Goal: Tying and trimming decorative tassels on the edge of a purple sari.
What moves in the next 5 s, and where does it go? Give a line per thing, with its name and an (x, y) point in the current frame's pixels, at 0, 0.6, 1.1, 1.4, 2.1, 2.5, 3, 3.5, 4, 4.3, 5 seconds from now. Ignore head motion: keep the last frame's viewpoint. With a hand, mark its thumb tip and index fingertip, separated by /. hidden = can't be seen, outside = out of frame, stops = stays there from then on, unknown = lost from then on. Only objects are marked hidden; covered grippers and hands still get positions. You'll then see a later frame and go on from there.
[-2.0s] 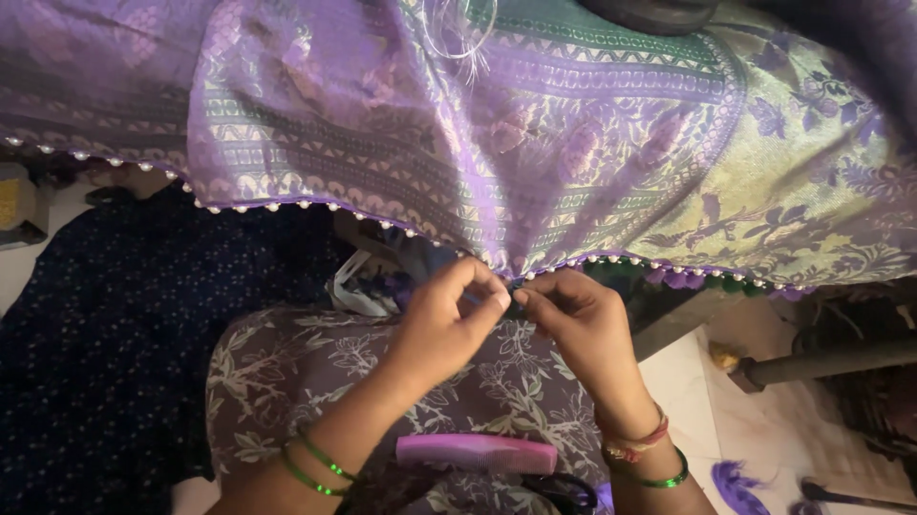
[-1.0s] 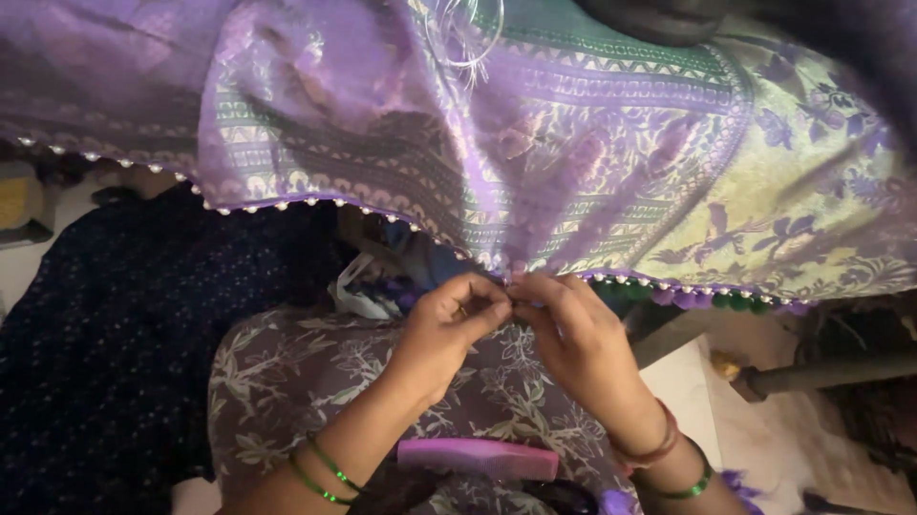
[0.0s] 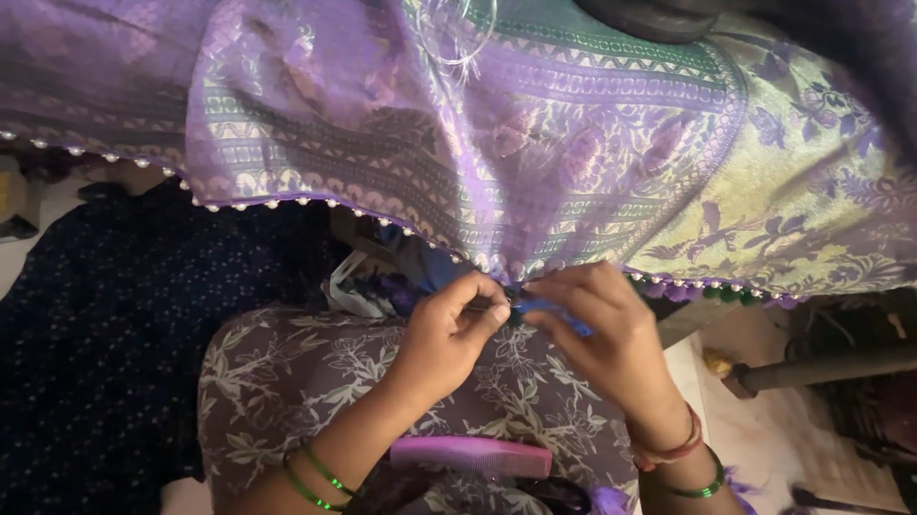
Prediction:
thin silver tying thread: hidden hidden (533, 290) (533, 297) (510, 284) (523, 288) (544, 271) (544, 277) (543, 283) (548, 296) (555, 290)
left hand: (505, 311)/(502, 308) (515, 315)/(513, 308) (527, 320)/(522, 306) (516, 299)/(538, 273) (495, 262)/(482, 265) (515, 283)/(521, 280) (536, 287)/(532, 277) (517, 288)/(508, 282) (529, 289)/(521, 284) (536, 296)/(528, 291) (528, 282)/(518, 277)
right hand: (535, 308)/(539, 287) (584, 268)/(585, 259) (535, 312)/(533, 309) (539, 312)/(540, 305) (550, 314)/(525, 297) (535, 312)/(532, 297) (569, 280)/(566, 265) (547, 296)/(539, 271) (571, 299)/(576, 279) (559, 301)/(569, 288) (576, 304)/(581, 298)

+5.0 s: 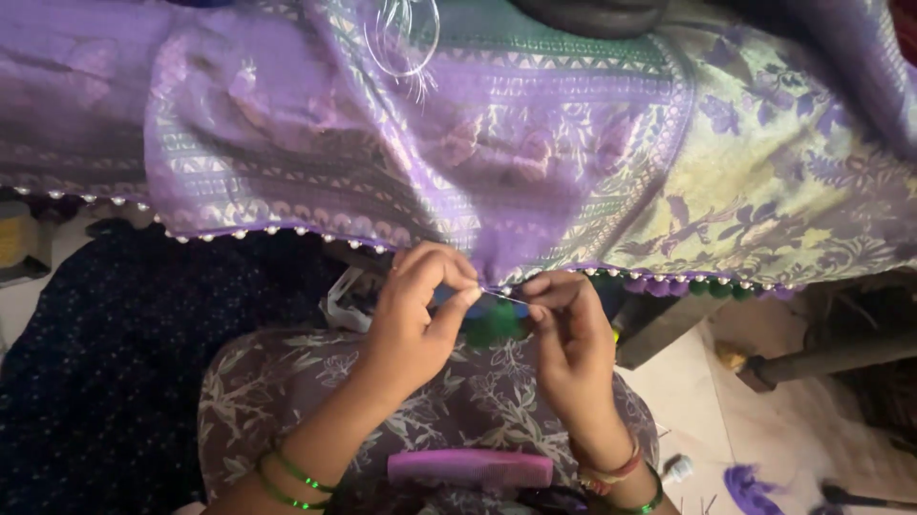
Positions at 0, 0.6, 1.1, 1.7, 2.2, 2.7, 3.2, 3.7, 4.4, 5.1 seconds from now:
black-handled scissors: (553, 504) (553, 504) (553, 504) (553, 504) (530, 491) (544, 453) (534, 425) (565, 391) (521, 379) (547, 388)
thin silver tying thread: (503, 296) (476, 299) (479, 315) (470, 296) (480, 307) (476, 305) (472, 302) (459, 283) (452, 291) hidden
left hand: (473, 290)/(461, 287) (454, 283)/(445, 285) (474, 337)/(471, 330) (448, 317)/(445, 315) (475, 330)/(472, 327) (467, 327)/(463, 327) (462, 319)/(456, 315) (445, 292)/(438, 297) (432, 300)/(427, 305) (461, 268)/(452, 269)
right hand: (530, 308)/(532, 301) (506, 311)/(512, 311) (486, 366)/(484, 358) outside/(584, 510) outside/(589, 514) (612, 500)/(601, 464) (603, 463)/(562, 432) (632, 499)/(638, 477) (602, 469)/(605, 464) (590, 474)/(603, 458)

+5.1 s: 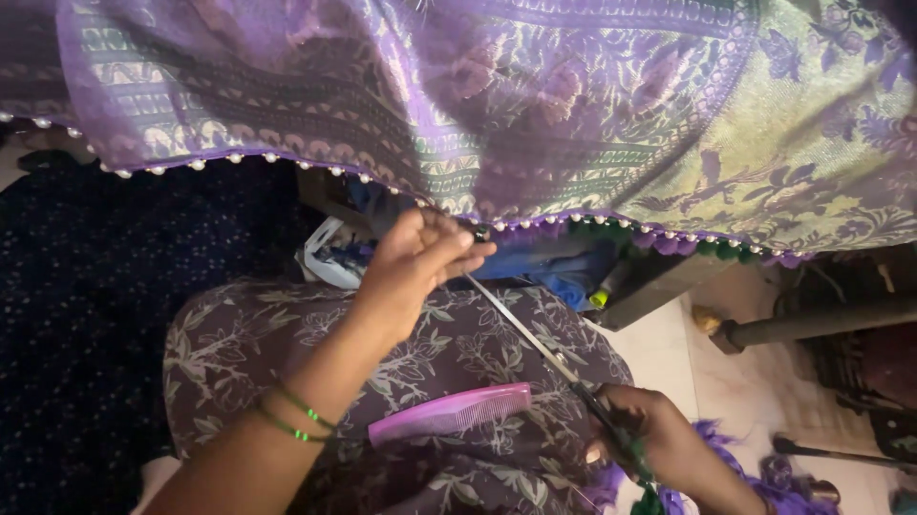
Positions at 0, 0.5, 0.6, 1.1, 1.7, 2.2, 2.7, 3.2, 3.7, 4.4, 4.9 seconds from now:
black-handled scissors: (565, 372) (612, 368) (624, 369) (601, 323) (516, 265) (574, 351) (584, 476) (560, 467) (548, 479) (535, 462) (526, 460)
short purple thread bundle with needle: (603, 486) (603, 486) (603, 486) (603, 486) (603, 486) (603, 486) (603, 486) (603, 486) (603, 486) (603, 486) (710, 448)
left hand: (467, 234)/(457, 236) (484, 232)/(485, 226) (485, 237)/(486, 226) (479, 249)/(488, 256) (472, 250)/(481, 252) (441, 276)/(436, 278) (422, 292)/(411, 255) (542, 285)/(537, 243) (552, 257)/(579, 256) (470, 251)/(476, 247) (494, 238)/(504, 234)
right hand: (586, 455)/(600, 439) (618, 444)/(636, 434) (634, 442)/(653, 431) (625, 407)/(647, 355) (557, 336)/(582, 266) (609, 409)/(621, 375) outside/(592, 502) outside/(578, 499) outside outside/(604, 478) (701, 439)/(700, 428)

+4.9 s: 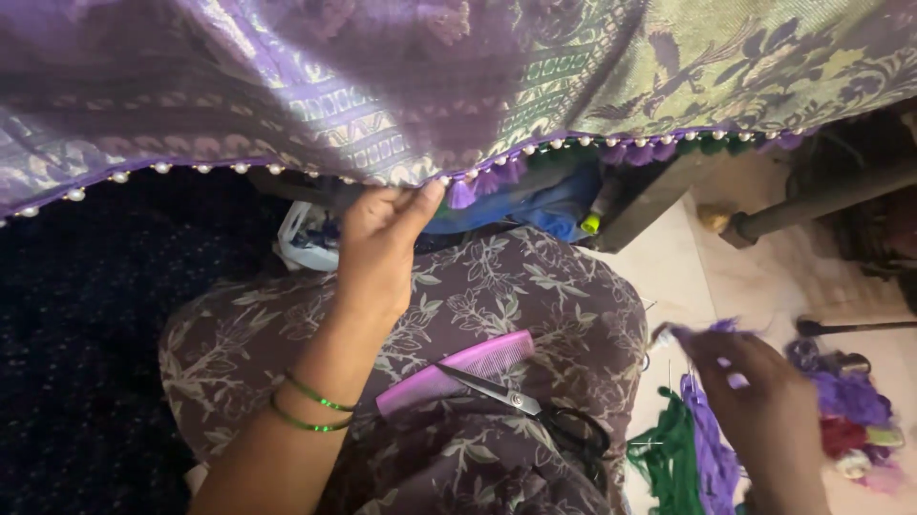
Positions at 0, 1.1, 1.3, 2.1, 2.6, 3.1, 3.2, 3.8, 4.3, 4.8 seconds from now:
pink comb: (456, 370) (456, 370) (456, 370) (456, 370) (456, 370) (456, 370) (456, 370) (469, 424) (803, 492) (755, 329)
short purple thread bundle with needle: (724, 358) (560, 295) (555, 299) (538, 315) stops
long green thread bundle with needle: hidden hidden hidden hidden hidden (476, 319) (448, 289) (554, 262) (734, 372) (618, 312)
left hand: (435, 186)/(446, 180) (536, 354)/(539, 292) (475, 321)/(468, 322) (422, 316)/(417, 305) (482, 315)/(482, 309) (435, 310)/(445, 299) (363, 274)/(371, 258) (604, 260)/(607, 244) (737, 359)/(747, 360) (542, 294)/(552, 284)
right hand: (703, 352)/(701, 340) (547, 330)/(538, 313) (545, 304)/(549, 293) (664, 354)/(675, 355) (817, 410)/(819, 404) (530, 359)/(515, 340) (500, 373)/(471, 350) (502, 430)/(488, 410) (751, 384)/(745, 345) (763, 335)/(739, 342)

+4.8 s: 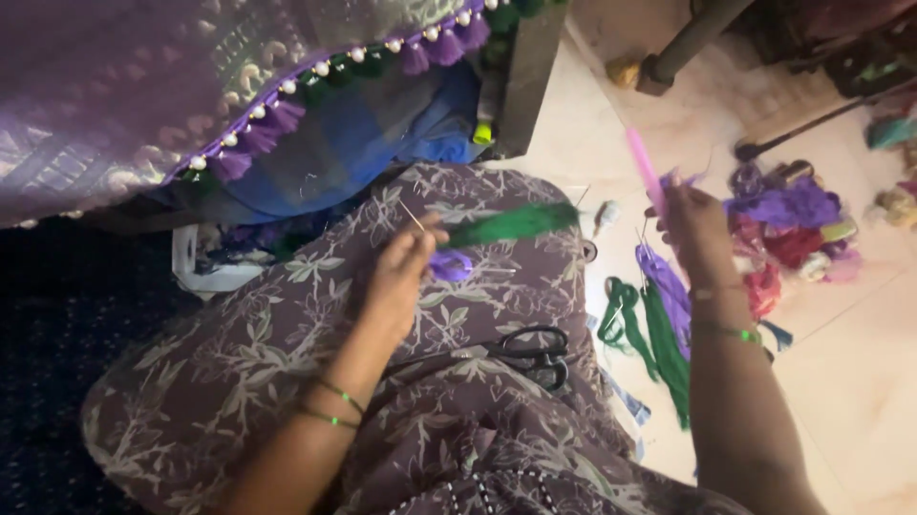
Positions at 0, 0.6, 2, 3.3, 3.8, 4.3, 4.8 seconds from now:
pink comb: (652, 186) (620, 194) (647, 215) (427, 349) stops
long green thread bundle with needle: (509, 225) (500, 235) (463, 245) (500, 127) (429, 146) (344, 226) (313, 224)
left hand: (426, 238)/(437, 223) (439, 264)/(449, 271) (413, 223)/(419, 224) (471, 252)/(476, 269) (431, 274)/(428, 258) (255, 212)/(255, 203) (198, 226)/(214, 218)
right hand: (664, 188)/(646, 204) (612, 220)/(614, 216) (643, 219)/(644, 218) outside outside (323, 186)/(319, 178) (311, 200)/(302, 201)

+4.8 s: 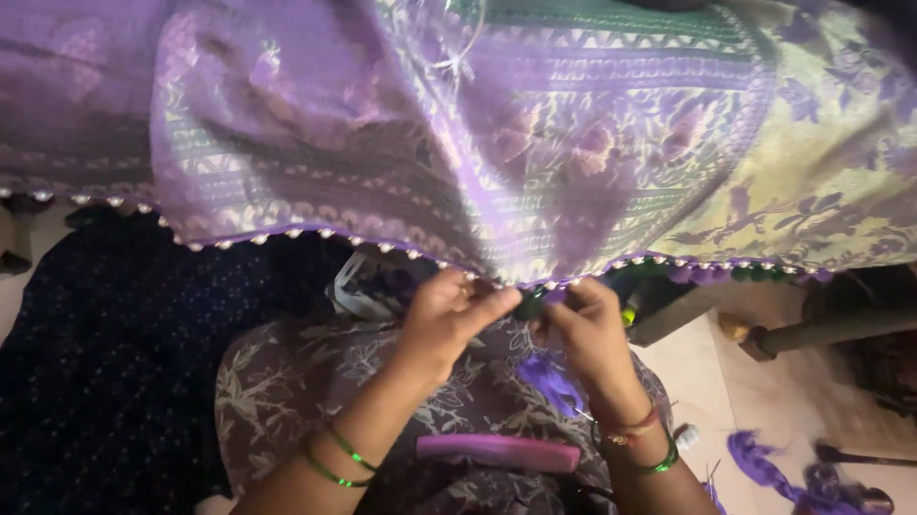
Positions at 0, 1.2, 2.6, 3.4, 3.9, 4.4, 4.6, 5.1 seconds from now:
long green thread bundle with needle: (536, 318) (526, 329) (487, 349) (626, 195) (663, 220) (565, 423) (476, 382) (489, 322)
left hand: (505, 291)/(510, 289) (504, 315)/(504, 302) (503, 285)/(522, 306) (495, 290)/(515, 299) (497, 295)/(509, 301) (499, 328)/(503, 315) (491, 317)/(496, 316) (481, 317)/(496, 310)
right hand: (545, 301)/(539, 299) (537, 316)/(531, 315) (555, 283)/(556, 279) outside/(797, 61) unknown

